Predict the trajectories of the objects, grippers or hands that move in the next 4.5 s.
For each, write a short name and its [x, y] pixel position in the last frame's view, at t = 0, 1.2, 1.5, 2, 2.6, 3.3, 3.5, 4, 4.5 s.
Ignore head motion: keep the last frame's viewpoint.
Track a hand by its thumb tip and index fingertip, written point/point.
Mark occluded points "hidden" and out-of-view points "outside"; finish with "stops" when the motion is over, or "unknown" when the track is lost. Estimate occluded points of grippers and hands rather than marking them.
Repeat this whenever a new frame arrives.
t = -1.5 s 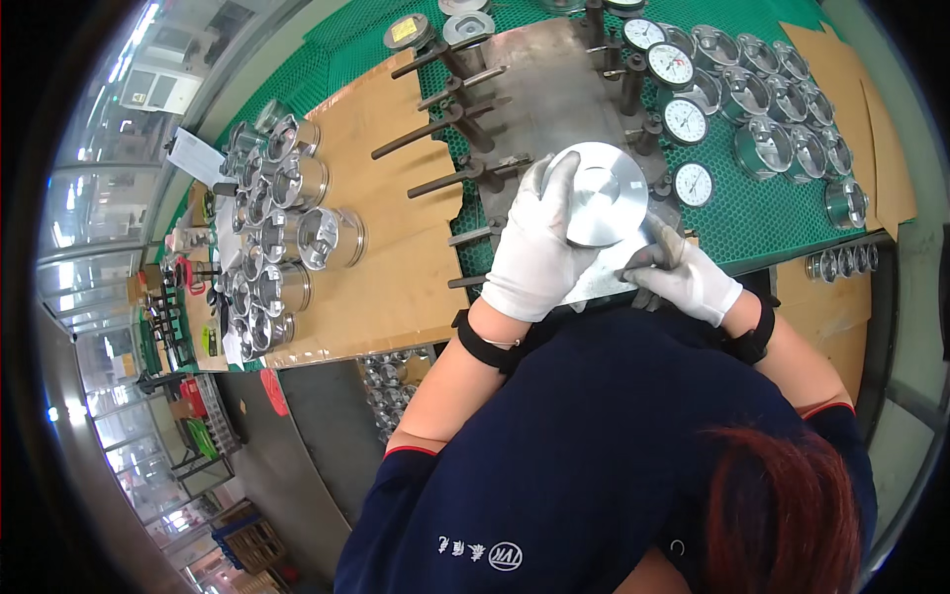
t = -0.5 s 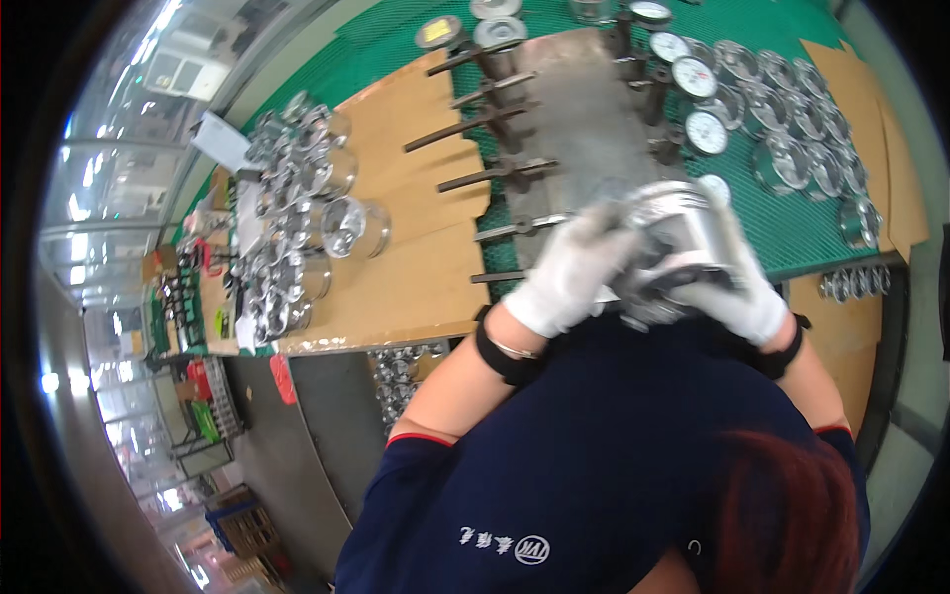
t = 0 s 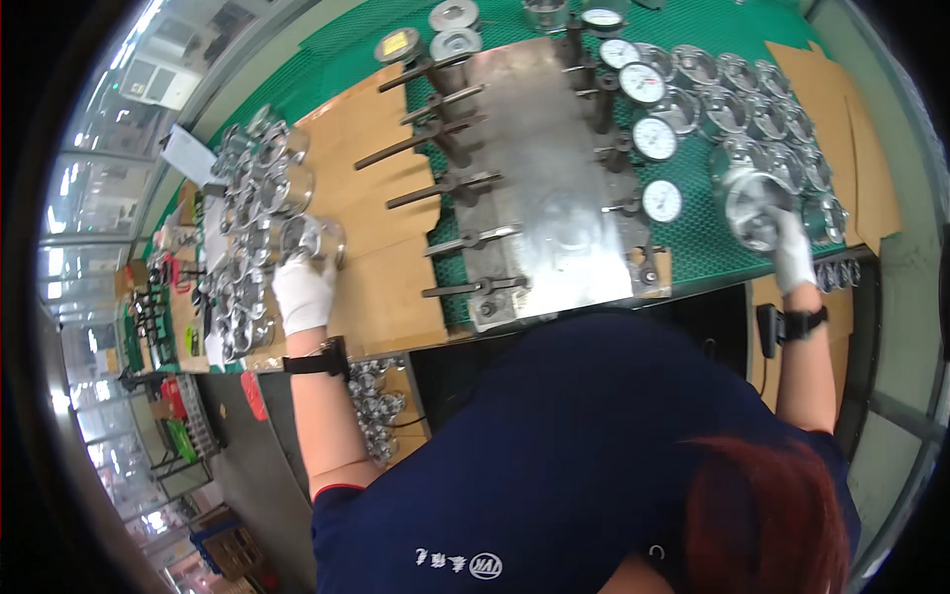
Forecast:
silver piston: [758, 208] [701, 163] stops
silver piston: [312, 244] [551, 245] [549, 242] [563, 208] [564, 206] [656, 240] [620, 238] [574, 225] [567, 210]
left hand: [332, 252]/[312, 254] [509, 274]/[498, 214] [558, 282]/[545, 199] [572, 257]/[555, 168] [564, 251]/[549, 165] [639, 316]/[617, 199] [608, 294]/[580, 225] [578, 267]/[561, 215] [569, 260]/[548, 174]
right hand: [769, 215]/[760, 205] [573, 290]/[565, 193] [584, 279]/[570, 195] [602, 292]/[610, 225] [602, 291]/[611, 223] [651, 289]/[597, 290] [655, 248]/[632, 245] [614, 290]/[610, 245] [599, 295]/[613, 229]

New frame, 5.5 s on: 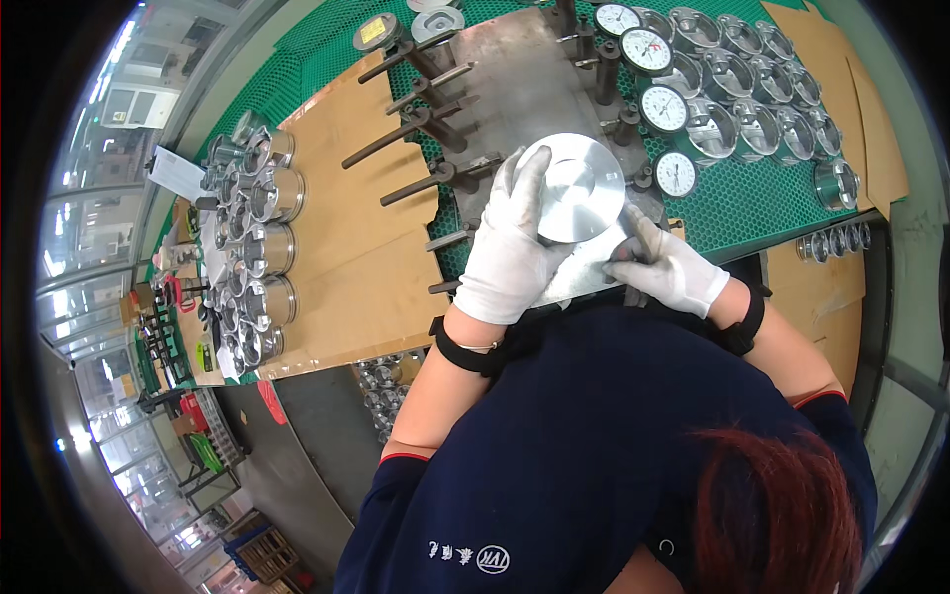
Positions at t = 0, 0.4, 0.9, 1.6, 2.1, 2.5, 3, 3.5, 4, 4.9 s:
silver piston: [574, 189] [574, 188] [750, 216] [806, 192] [811, 199] stops
silver piston: [270, 301] [270, 301] [270, 301] [277, 304] [396, 284] [568, 236] [576, 207] [575, 190] [572, 187] [773, 206]
left hand: [572, 239]/[551, 148] [575, 236]/[545, 149] [522, 209]/[495, 133] [284, 290]/[272, 298] [328, 297]/[354, 253] [528, 276]/[503, 214] [587, 248]/[550, 165] [582, 234]/[545, 145] [578, 230]/[540, 145] [290, 251]/[276, 250]
right hand: [613, 275]/[623, 203] [612, 271]/[623, 197] [788, 222]/[751, 186] [821, 206]/[822, 207] [653, 246]/[627, 185] [586, 280]/[564, 175] [619, 281]/[619, 212] [616, 272]/[619, 200] [615, 275]/[619, 202] [785, 208]/[770, 205]

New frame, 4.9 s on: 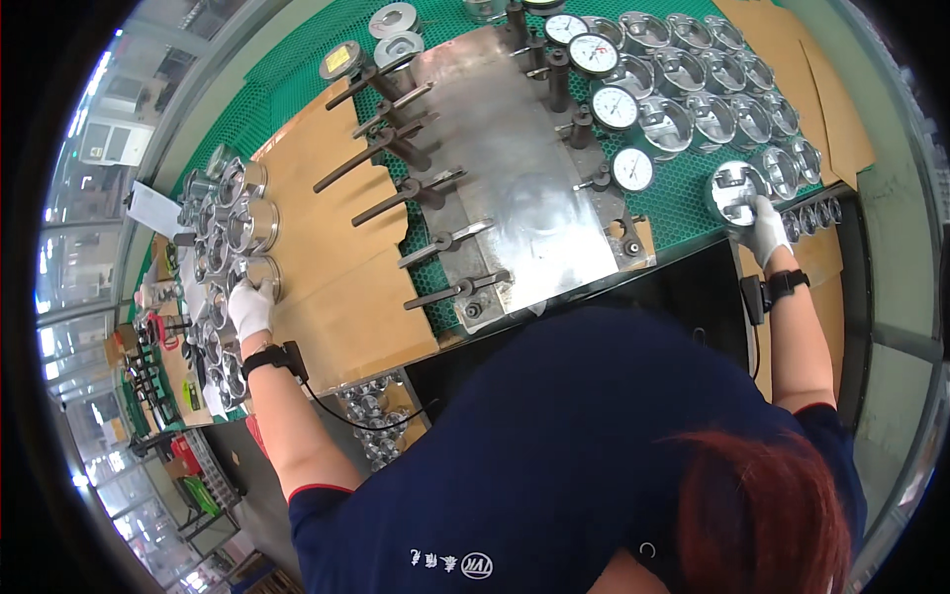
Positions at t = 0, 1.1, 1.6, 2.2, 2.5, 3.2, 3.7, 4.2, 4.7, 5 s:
silver piston: [255, 279] [531, 230] [543, 208] [538, 191] [533, 192] [729, 221] [700, 169] hidden hidden hidden
left hand: [268, 280]/[254, 280] [519, 287]/[481, 210] [556, 253]/[519, 167] [553, 240]/[518, 152] [542, 237]/[509, 157] outside [470, 533]/[461, 522] [430, 536]/[430, 532] [393, 507]/[393, 507] [402, 472]/[398, 474]
right hand: [749, 194]/[735, 194] [547, 275]/[517, 172] [587, 272]/[583, 217] [587, 267]/[586, 204] [586, 279]/[584, 210] [754, 209]/[734, 211] [697, 131]/[687, 143] [498, 395]/[509, 384] [383, 387]/[386, 369] [417, 360]/[419, 338]

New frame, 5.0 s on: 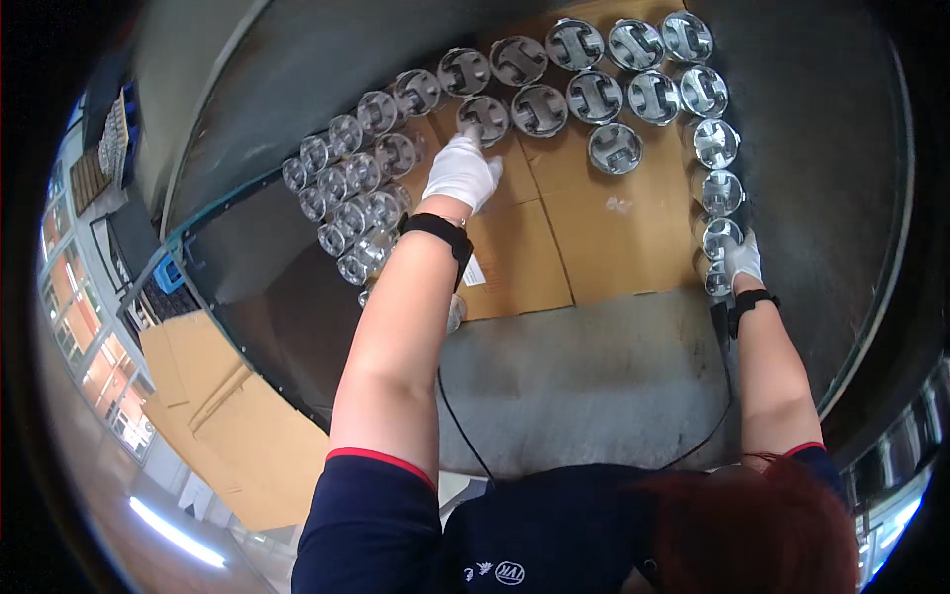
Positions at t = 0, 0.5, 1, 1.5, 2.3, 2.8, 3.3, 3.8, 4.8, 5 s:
bunch of three silver pistons: [433, 113] [491, 104] [493, 119] [495, 118] [503, 144] [484, 362] [496, 481] [839, 561] hidden hidden
pair of silver pistons: [720, 258] [724, 231] [725, 232] [700, 213] [688, 246] [707, 382] hidden [899, 474] hidden hidden
left hand: [494, 160]/[473, 133] [507, 98]/[499, 103] [519, 121]/[466, 109] [522, 119]/[465, 106] [515, 148]/[480, 128] [493, 377]/[476, 335] [493, 501]/[465, 464] [824, 567]/[854, 546] [757, 535]/[807, 496] [544, 425]/[534, 360]
right hand: [724, 230]/[743, 228] [715, 243]/[744, 252] [716, 245]/[738, 254] [685, 230]/[723, 216] [677, 260]/[716, 221] [696, 404]/[749, 354] unknown

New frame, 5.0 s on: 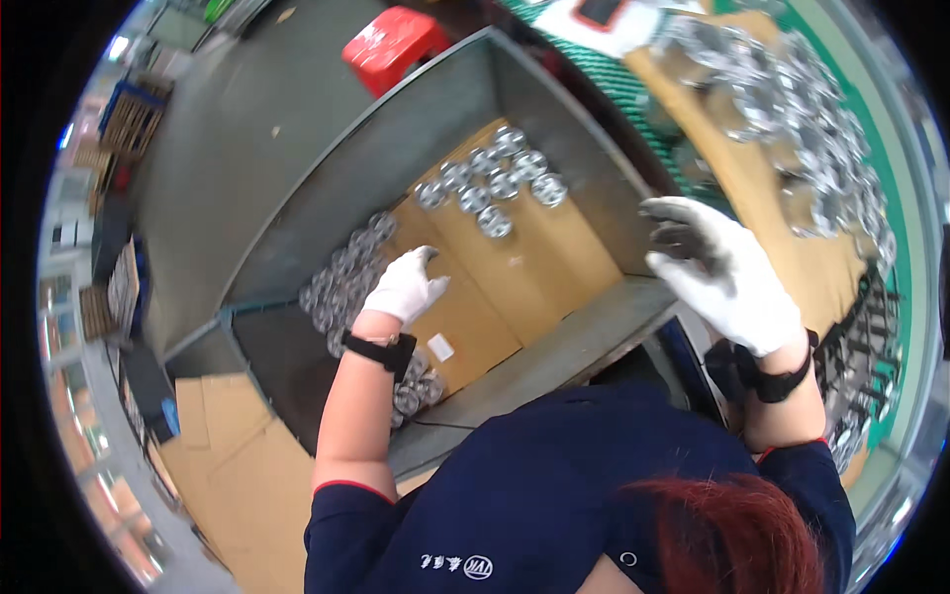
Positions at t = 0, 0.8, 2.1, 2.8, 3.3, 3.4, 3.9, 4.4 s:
bunch of three silver pistons: [456, 175] [456, 175] [456, 187] [479, 188] [459, 251] [448, 289] [404, 366] [448, 364]
bunch of three silver pistons: [491, 200] [491, 200] [493, 220] [549, 265] [556, 266] [560, 267] [578, 268] [795, 326]
left hand: [445, 280]/[432, 254] [426, 234]/[411, 223] [466, 176]/[461, 172] [490, 178]/[488, 169] [473, 253]/[464, 241] [464, 290]/[452, 277] [427, 366]/[416, 355] [452, 377]/[434, 344]
right hand: [657, 264]/[653, 212] [505, 216]/[485, 197] [494, 233]/[483, 227] [550, 279]/[544, 267] [558, 279]/[550, 260] [562, 283]/[555, 258] [585, 289]/[585, 249] [791, 346]/[799, 303]

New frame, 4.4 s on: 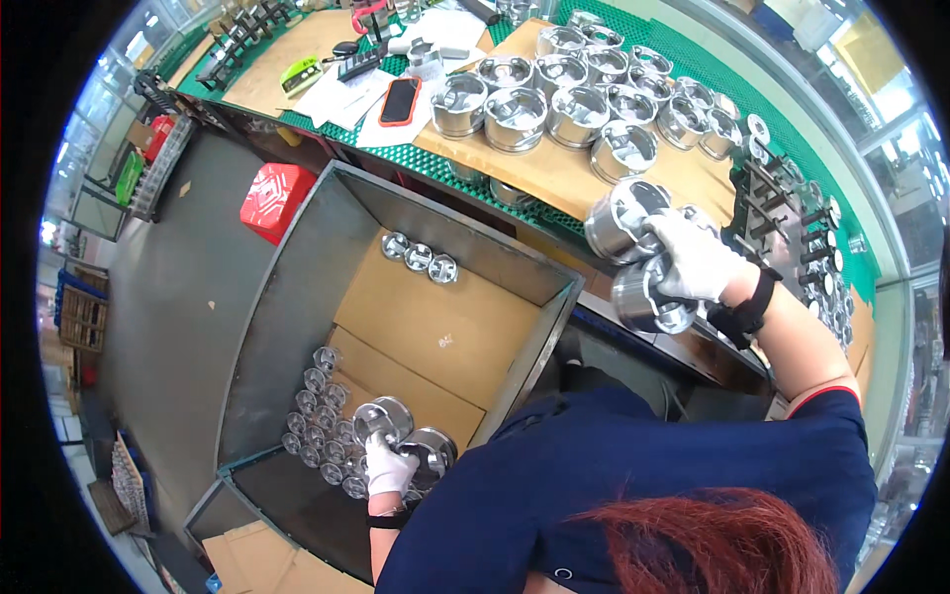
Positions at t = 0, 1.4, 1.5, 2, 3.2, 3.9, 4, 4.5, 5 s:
silver piston: hidden hidden hidden [831, 315] [815, 366] [780, 521] [774, 524] [763, 525] [761, 521]
silver piston: hidden hidden hidden [816, 366] [816, 366] [791, 347] [790, 354] [774, 457] [736, 409]
silver piston: hidden hidden hidden [824, 344] [802, 406] [757, 525] [752, 528] [746, 527] [747, 522]
silver piston: hidden hidden hidden hidden [855, 341] [808, 318] [807, 326] [788, 438] [739, 412]
bunch of three silver pistons: [404, 443] [616, 207] [622, 208] [644, 215] hidden hidden hidden hidden hidden
bunch of three silver pistons: [650, 255] [706, 181] [706, 181] [706, 181] hidden hidden hidden hidden hidden
left hand: [412, 452]/[387, 432] [622, 246]/[651, 223] [628, 256]/[661, 231] [689, 223]/[716, 196] [835, 357]/[848, 334] [800, 340]/[804, 322] [799, 346]/[804, 329] [784, 448]/[788, 445] [741, 419]/[740, 420]
right hand: [659, 274]/[643, 235] [788, 341]/[793, 305] [787, 362]/[795, 328] [779, 383]/[790, 358] [792, 396]/[797, 376] [745, 527]/[749, 523] [739, 531]/[745, 527] [729, 529]/[735, 527] [726, 529]/[729, 528]

